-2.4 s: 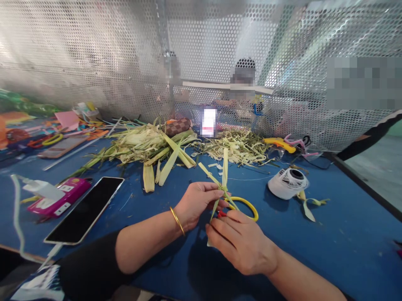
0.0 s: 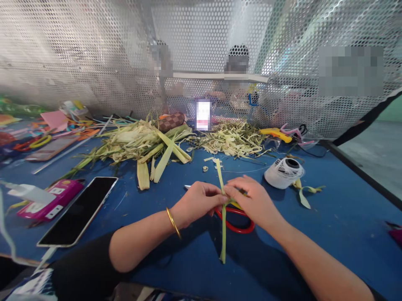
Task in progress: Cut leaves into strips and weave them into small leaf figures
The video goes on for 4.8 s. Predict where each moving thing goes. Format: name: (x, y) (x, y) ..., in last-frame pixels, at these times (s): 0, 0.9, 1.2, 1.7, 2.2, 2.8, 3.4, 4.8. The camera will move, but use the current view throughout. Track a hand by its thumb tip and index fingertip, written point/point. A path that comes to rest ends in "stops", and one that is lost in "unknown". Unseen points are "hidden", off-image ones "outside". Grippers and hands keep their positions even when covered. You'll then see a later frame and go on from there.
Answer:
woven pale green leaf strips: (224, 199) (227, 200) (227, 200) (224, 196) (226, 195) (219, 184) (216, 183) (225, 198)
left hand: (231, 198)/(226, 209) (237, 212)/(224, 222) (236, 205)/(230, 216) (227, 185)/(225, 204) (230, 193)/(231, 203) (225, 185)/(226, 184) (223, 181)/(219, 186) (234, 203)/(228, 210)
right hand: (226, 185)/(226, 194) (225, 187)/(227, 195) (229, 183)/(227, 186) (225, 183)/(228, 193) (230, 180)/(231, 186) (217, 212)/(212, 210) (222, 192)/(223, 197) (237, 175)/(238, 177)

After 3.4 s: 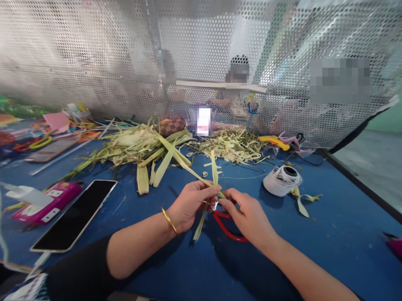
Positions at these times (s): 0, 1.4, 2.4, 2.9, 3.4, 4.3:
woven pale green leaf strips: (216, 189) (225, 204) (223, 205) (219, 193) (217, 188) (216, 191)
left hand: (223, 187)/(219, 192) (233, 209)/(228, 216) (233, 210)/(230, 221) (222, 189)/(225, 198) (222, 194)/(224, 192) (220, 187)/(219, 188)
right hand: (221, 198)/(222, 203) (237, 181)/(238, 183) (226, 192)/(223, 201) (234, 192)/(227, 188) (217, 216)/(208, 211) (222, 201)/(223, 211)

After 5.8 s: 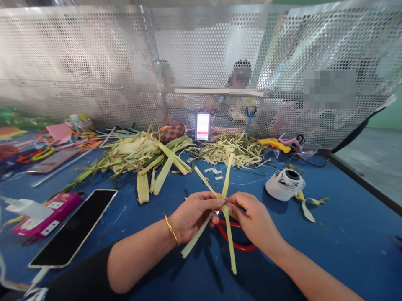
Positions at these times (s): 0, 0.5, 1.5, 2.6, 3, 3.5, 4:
woven pale green leaf strips: (224, 201) (227, 210) (218, 202) (226, 214) stops
left hand: (226, 201)/(227, 204) (234, 208)/(228, 217) (223, 199)/(220, 201) (233, 215)/(228, 220) (233, 215)/(229, 221) (235, 214)/(225, 219) (231, 216)/(225, 219)
right hand: (226, 203)/(228, 214) (229, 199)/(233, 207) (222, 214)/(224, 228) (232, 193)/(233, 202) (223, 202)/(226, 210) (242, 186)/(245, 195) (246, 183)/(245, 190)

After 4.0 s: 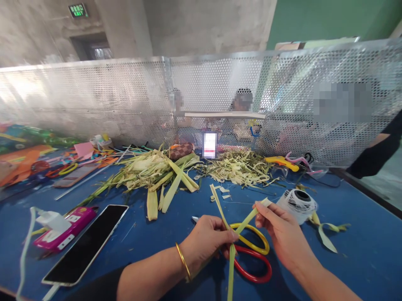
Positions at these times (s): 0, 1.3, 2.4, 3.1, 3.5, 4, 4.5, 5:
woven pale green leaf strips: (234, 234) (236, 234) (226, 218) (244, 210) (235, 218) (233, 226) (229, 218) (222, 208)
left hand: (240, 238)/(235, 242) (241, 236)/(236, 242) (225, 209)/(230, 219) (210, 208)/(206, 194) (230, 212)/(234, 225) (238, 222)/(239, 230) (230, 215)/(234, 222) (227, 212)/(230, 208)
right hand: (254, 202)/(254, 210) (246, 209)/(248, 219) (236, 225)/(241, 239) (250, 214)/(245, 216) (245, 219)/(237, 219) (245, 222)/(238, 227) (257, 210)/(251, 204) (219, 232)/(220, 243)

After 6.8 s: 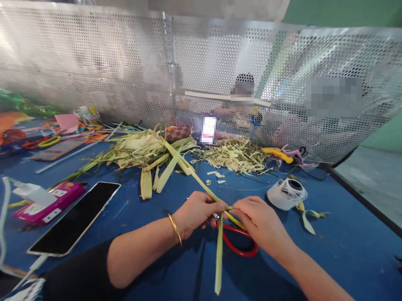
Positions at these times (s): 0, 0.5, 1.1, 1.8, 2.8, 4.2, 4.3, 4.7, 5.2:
woven pale green leaf strips: (223, 208) (227, 223) (221, 206) (222, 201) (227, 207) (221, 199) (221, 199) (224, 200) (228, 206)
left hand: (229, 205)/(229, 216) (240, 238)/(236, 249) (223, 194)/(224, 211) (224, 202)/(230, 203) (236, 210)/(235, 208) (229, 200)/(226, 204) (228, 199)/(225, 202) (229, 199)/(223, 201) (231, 205)/(228, 205)
right hand: (232, 209)/(231, 216) (222, 208)/(222, 211) (229, 220)/(222, 217) (228, 216)/(223, 214) (229, 202)/(229, 209) (238, 208)/(232, 206) (234, 211)/(229, 213) (236, 198)/(232, 205) (241, 201)/(238, 205)

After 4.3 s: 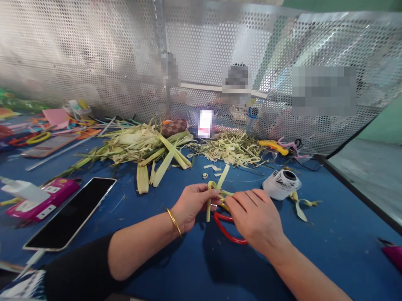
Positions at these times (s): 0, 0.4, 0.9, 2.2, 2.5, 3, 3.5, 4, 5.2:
woven pale green leaf strips: (217, 191) (219, 192) (223, 198) (232, 221) (233, 216) (223, 199) (229, 214) (222, 198) (218, 190)
left hand: (224, 191)/(221, 194) (224, 191)/(219, 193) (227, 197)/(223, 197) (238, 230)/(235, 234) (242, 230)/(234, 233) (234, 204)/(224, 212) (237, 225)/(231, 233) (232, 202)/(222, 210) (222, 191)/(220, 193)
right hand: (229, 202)/(225, 205) (231, 190)/(228, 197) (236, 193)/(233, 197) (233, 193)/(240, 207) (239, 185)/(240, 197) (232, 196)/(234, 205) (227, 196)/(229, 208) (214, 222)/(210, 221) (227, 209)/(234, 229)

